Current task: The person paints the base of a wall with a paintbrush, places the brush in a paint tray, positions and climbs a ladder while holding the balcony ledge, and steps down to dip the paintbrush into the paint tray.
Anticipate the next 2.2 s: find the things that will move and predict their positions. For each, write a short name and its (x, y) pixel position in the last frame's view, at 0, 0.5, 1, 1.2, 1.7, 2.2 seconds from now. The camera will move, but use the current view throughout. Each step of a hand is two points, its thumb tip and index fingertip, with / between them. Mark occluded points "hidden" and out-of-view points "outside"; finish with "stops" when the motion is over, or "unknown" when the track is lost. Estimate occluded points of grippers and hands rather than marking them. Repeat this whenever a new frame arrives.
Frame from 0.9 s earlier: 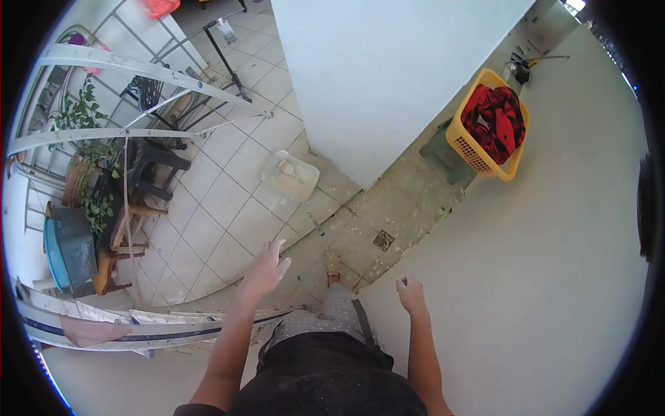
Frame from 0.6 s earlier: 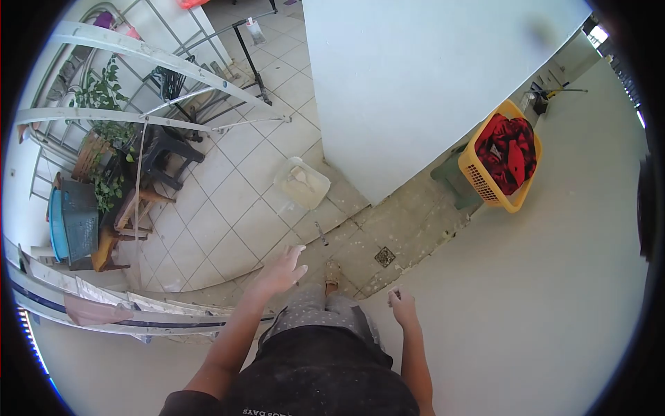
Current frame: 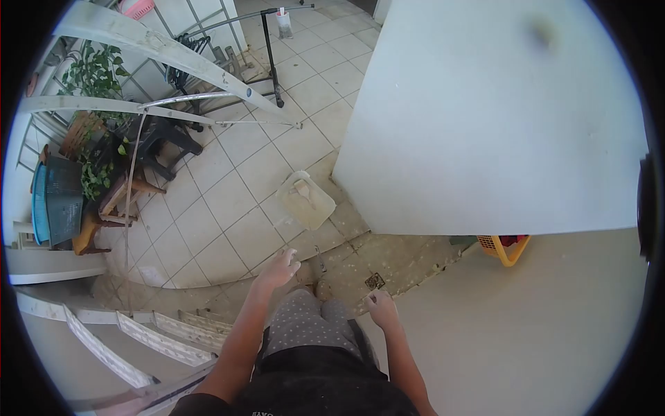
paintbrush with white paint: (303, 190) (303, 190) (303, 190) (303, 190) (321, 210) (323, 209)
left hand: (297, 264)/(293, 251) (308, 279)/(301, 274) (314, 275)/(305, 272) (313, 275)/(305, 272) (319, 276)/(311, 273) (315, 282)/(307, 278)
right hand: (367, 297)/(370, 298) (317, 215)/(320, 216) (307, 200)/(311, 198) (310, 198)/(311, 198) (324, 209)/(325, 210) (324, 233)/(331, 230)

